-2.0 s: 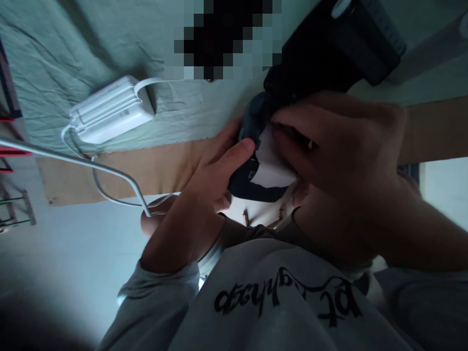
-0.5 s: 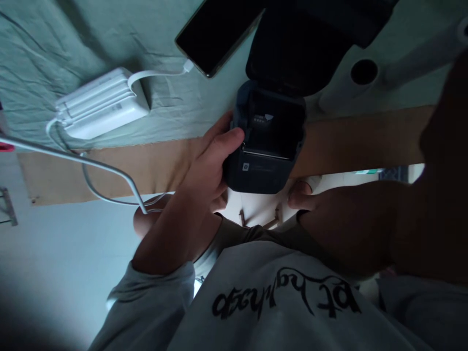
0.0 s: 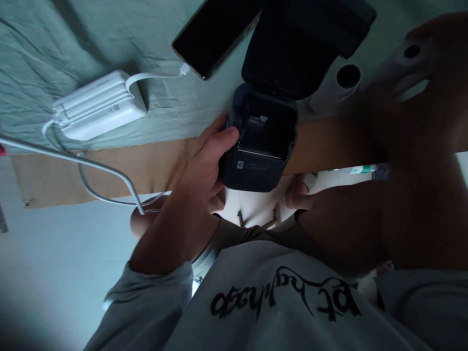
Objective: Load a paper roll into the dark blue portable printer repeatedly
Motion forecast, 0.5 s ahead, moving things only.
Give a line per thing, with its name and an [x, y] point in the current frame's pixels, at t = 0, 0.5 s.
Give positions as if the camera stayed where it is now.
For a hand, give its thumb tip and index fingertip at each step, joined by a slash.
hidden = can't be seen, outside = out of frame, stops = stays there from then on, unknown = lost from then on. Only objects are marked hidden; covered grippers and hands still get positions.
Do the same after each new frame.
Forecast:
white paper roll with narrow core: [401, 66] [297, 139]
left hand: [240, 120]/[255, 126] [254, 138]/[253, 118]
right hand: [384, 90]/[407, 37] [278, 170]/[295, 110]

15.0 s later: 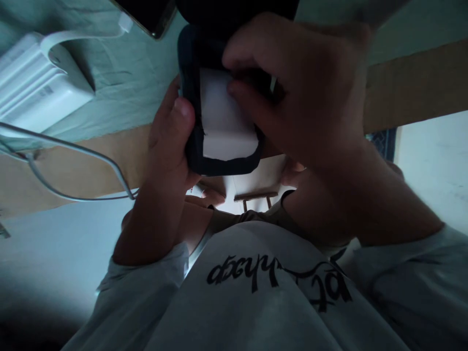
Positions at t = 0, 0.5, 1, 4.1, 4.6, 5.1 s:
dark blue portable printer: [221, 99] [222, 99] [223, 99] [229, 108] [225, 107] [221, 106]
white paper roll with wide core: [225, 105] [271, 72] [335, 26] [304, 39] stops
white paper roll with narrow core: hidden hidden hidden [234, 128] [230, 143] [227, 158]

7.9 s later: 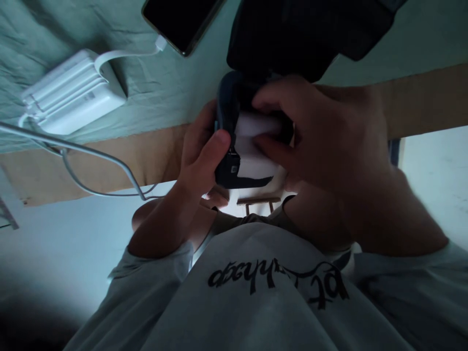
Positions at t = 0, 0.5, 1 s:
dark blue portable printer: [250, 127] [238, 119] [239, 118]
white paper roll with narrow core: [257, 135] [311, 85] [387, 14]
left hand: [208, 136]/[239, 111] [203, 120]/[215, 90] [200, 119]/[219, 93]

